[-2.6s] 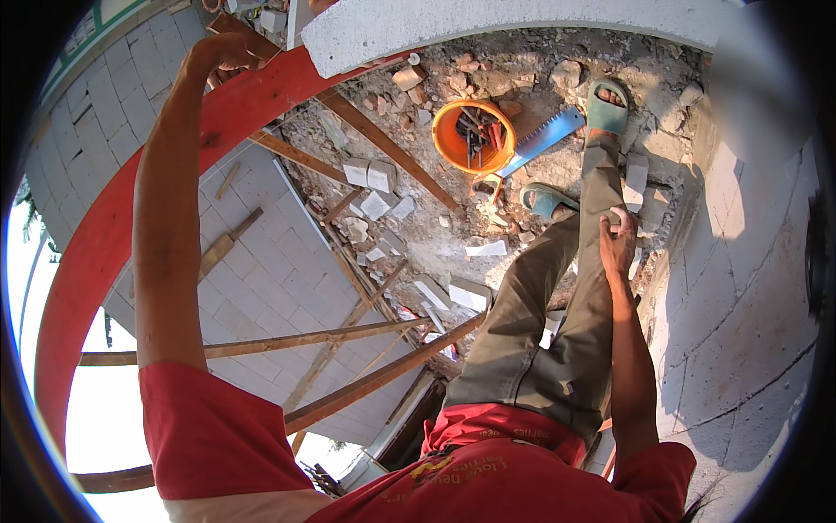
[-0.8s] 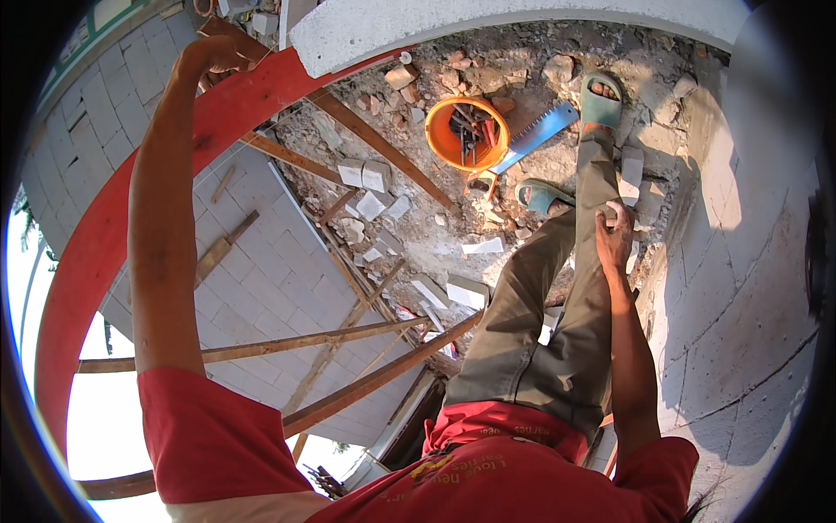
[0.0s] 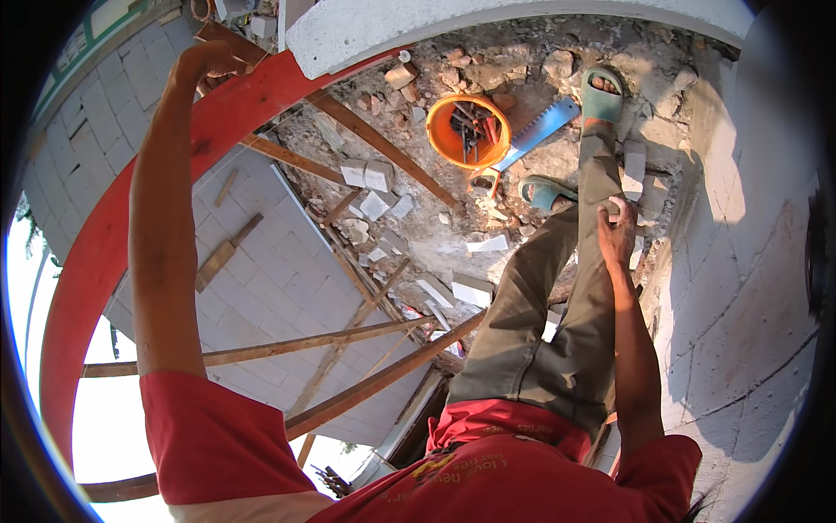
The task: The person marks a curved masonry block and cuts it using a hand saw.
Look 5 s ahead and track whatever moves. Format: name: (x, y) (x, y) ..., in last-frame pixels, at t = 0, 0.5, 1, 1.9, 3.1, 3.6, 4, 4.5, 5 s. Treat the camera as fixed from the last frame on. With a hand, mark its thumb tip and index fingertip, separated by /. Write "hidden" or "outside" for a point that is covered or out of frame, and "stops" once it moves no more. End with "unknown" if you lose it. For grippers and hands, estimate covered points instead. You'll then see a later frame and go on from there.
wide white masonry block: (536, 8) (536, 8) (536, 8) (536, 8) (536, 8) (536, 8) (561, 27) (600, 46) (597, 49)
left hand: (242, 70)/(232, 70) (250, 68)/(236, 73) (242, 71)/(232, 74) (245, 81)/(238, 80) (249, 69)/(235, 74) (247, 61)/(233, 74) (243, 46)/(235, 68) (312, 65)/(352, 62) (339, 88)/(366, 79)
right hand: (602, 208)/(612, 199) (603, 208)/(614, 197) (601, 206)/(612, 195) (600, 201)/(611, 191) (598, 200)/(610, 189) (680, 169)/(731, 159) unknown

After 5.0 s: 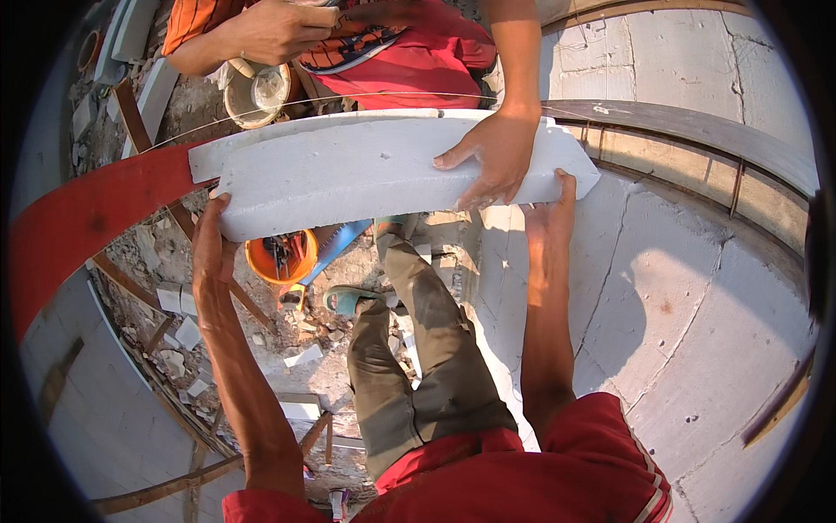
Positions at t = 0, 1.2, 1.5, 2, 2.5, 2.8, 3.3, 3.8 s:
wide white masonry block: (398, 170) (392, 297) (382, 286) (334, 293) (350, 300) (345, 316) (352, 300) (355, 289)
blue hand saw with orange handle: (323, 259) (323, 259) (323, 259) (326, 257) (327, 269) (331, 287) (322, 346) (342, 415)
left hand: (220, 196)/(232, 192) (314, 307)/(332, 295) (324, 306)/(343, 296) (308, 302)/(305, 298) (318, 308)/(311, 302) (337, 323)/(327, 317) (333, 384)/(324, 382) (347, 423)/(357, 419)
right hand: (559, 174)/(552, 167) (479, 289)/(507, 266) (418, 292)/(457, 271) (360, 303)/(388, 274) (386, 311)/(410, 287) (383, 323)/(405, 294) (371, 310)/(385, 268) (356, 303)/(364, 251)

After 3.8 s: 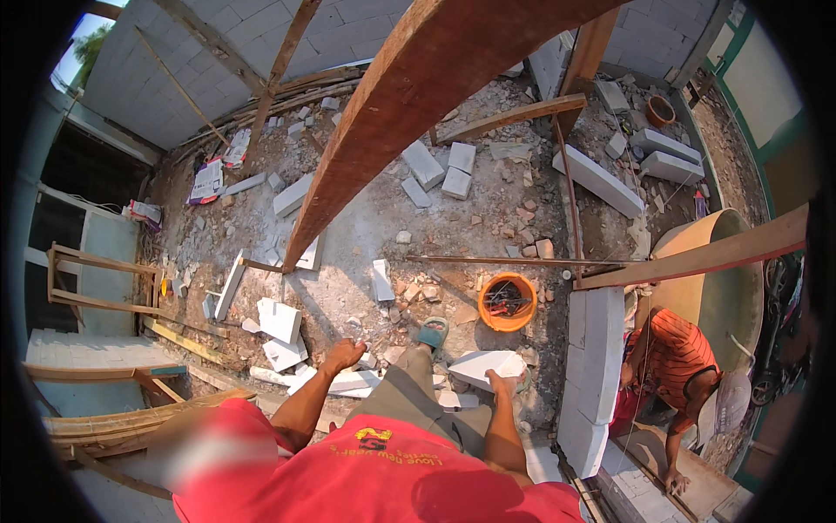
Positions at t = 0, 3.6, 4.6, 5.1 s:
wide white masonry block: (487, 369) (213, 253) (211, 218) (207, 238)
blue hand saw with orange handle: (355, 333) (163, 290) (137, 214) (158, 187)
left hand: (363, 346)/(354, 350) (149, 288)/(152, 297) (124, 222)/(126, 227) (141, 192)/(145, 190)
right hand: (487, 374)/(519, 379) (167, 260)/(180, 239) (186, 211)/(195, 221) (185, 239)/(191, 245)

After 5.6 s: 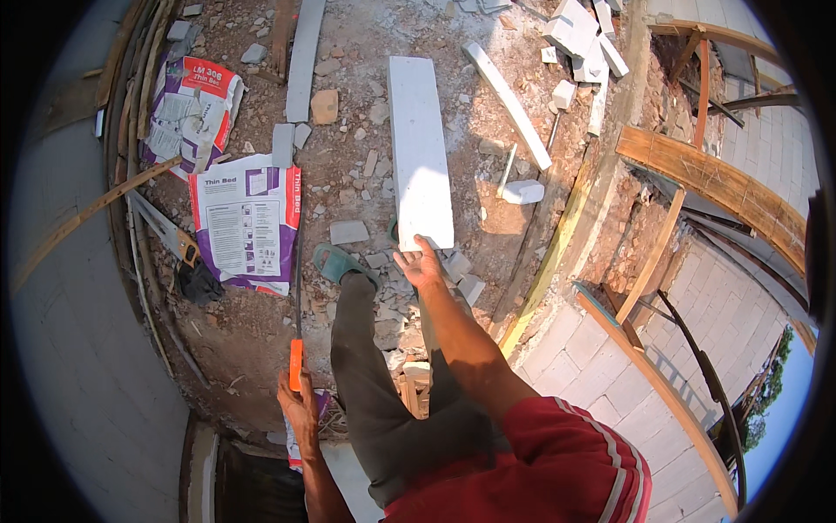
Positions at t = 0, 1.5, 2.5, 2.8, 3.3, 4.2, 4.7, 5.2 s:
wide white masonry block: (421, 150) (432, 131) (429, 146) (420, 142) (443, 127) stops
blue hand saw with orange handle: (298, 307) (337, 265) (328, 276) (331, 268) (333, 231) (293, 219) (360, 187) (360, 187)
narrow curved white masonry strip: (511, 102) (511, 102) (511, 102) (511, 102) (511, 102) (512, 110) (501, 114) (472, 115)
left hand: (301, 374)/(286, 366) (334, 313)/(326, 319) (326, 319)/(317, 323) (330, 315)/(323, 322) (335, 315)/(324, 316) (287, 290)/(278, 284) (386, 225)/(376, 221) (482, 155)/(472, 157)
right hand: (416, 235)/(412, 232) (425, 208)/(423, 210) (428, 203)/(424, 205) (414, 203)/(413, 205) (477, 191)/(489, 190) (526, 151)/(537, 138) (510, 171)/(522, 159) (472, 181)/(490, 166)

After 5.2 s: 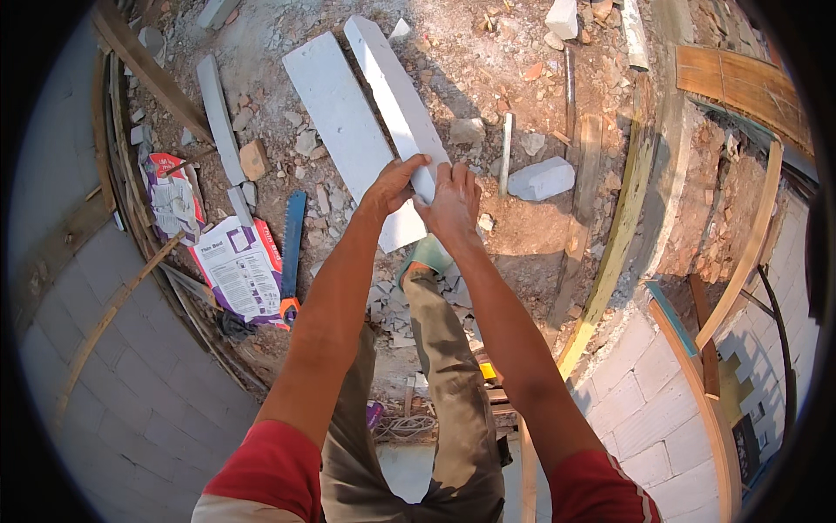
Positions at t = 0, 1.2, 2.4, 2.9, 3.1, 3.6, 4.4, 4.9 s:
narrow curved white masonry strip: (397, 105) (286, 180) (291, 161) (317, 162) (316, 176) (342, 188) (335, 143) (310, 167)
left hand: (427, 157)/(429, 159) (314, 247)/(317, 243) (327, 181)/(318, 170) (327, 187)/(315, 172) (321, 199)/(322, 180) (345, 203)/(347, 186) (317, 203)/(299, 178) (331, 173)/(304, 176)
right hand: (418, 201)/(446, 169) (412, 236)/(405, 229) (364, 274)/(392, 237) (358, 273)/(384, 246) (369, 256)/(383, 237) (362, 204)/(375, 184) (343, 163)/(327, 137) (364, 262)/(401, 241)

